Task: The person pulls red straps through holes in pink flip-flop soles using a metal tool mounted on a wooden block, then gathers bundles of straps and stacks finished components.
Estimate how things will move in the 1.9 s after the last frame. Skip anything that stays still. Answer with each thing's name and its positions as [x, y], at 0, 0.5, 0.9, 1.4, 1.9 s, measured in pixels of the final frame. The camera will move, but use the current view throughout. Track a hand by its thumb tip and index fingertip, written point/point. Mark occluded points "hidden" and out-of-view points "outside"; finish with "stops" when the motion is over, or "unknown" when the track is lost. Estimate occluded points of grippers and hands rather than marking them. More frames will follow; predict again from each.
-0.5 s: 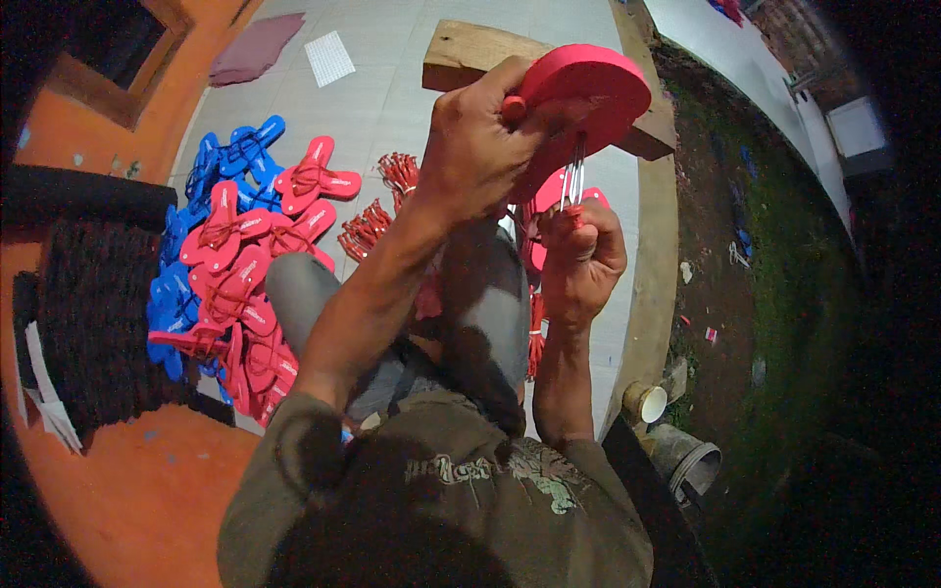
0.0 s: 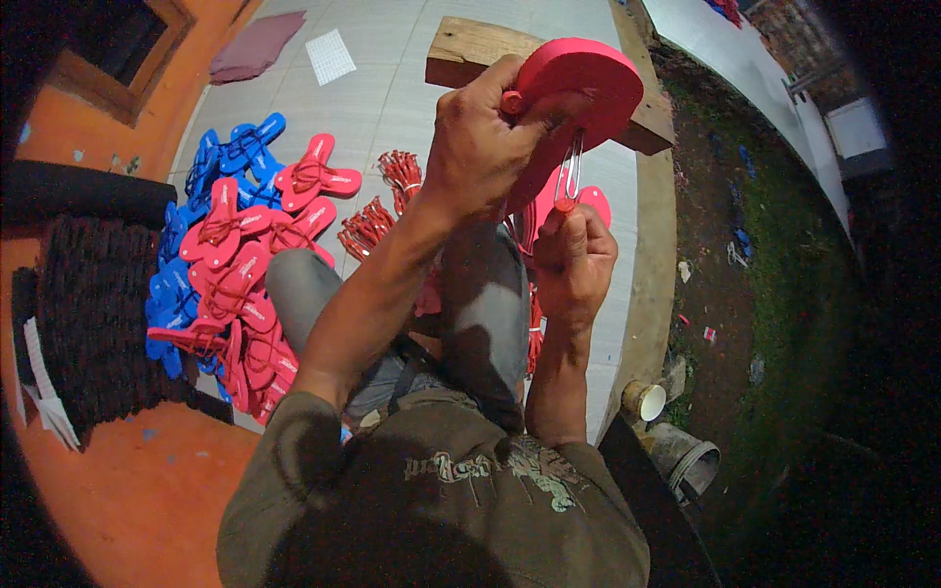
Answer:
pink flip-flop sole: [566, 118] [561, 130] [554, 166] [585, 242] [587, 255]
red strap: [566, 207] [579, 199] [591, 192] [606, 183] [647, 230]
red strap: [510, 103] [503, 102] [488, 144] [475, 251] [485, 252]
left hand: [569, 107]/[556, 70] [567, 102]/[554, 81] [544, 137]/[549, 97] [527, 248]/[547, 206] [546, 241]/[543, 218]
right hand: [577, 215]/[546, 217] [599, 187]/[575, 193] [618, 150]/[595, 136] [586, 263]/[598, 212] [601, 283]/[587, 235]

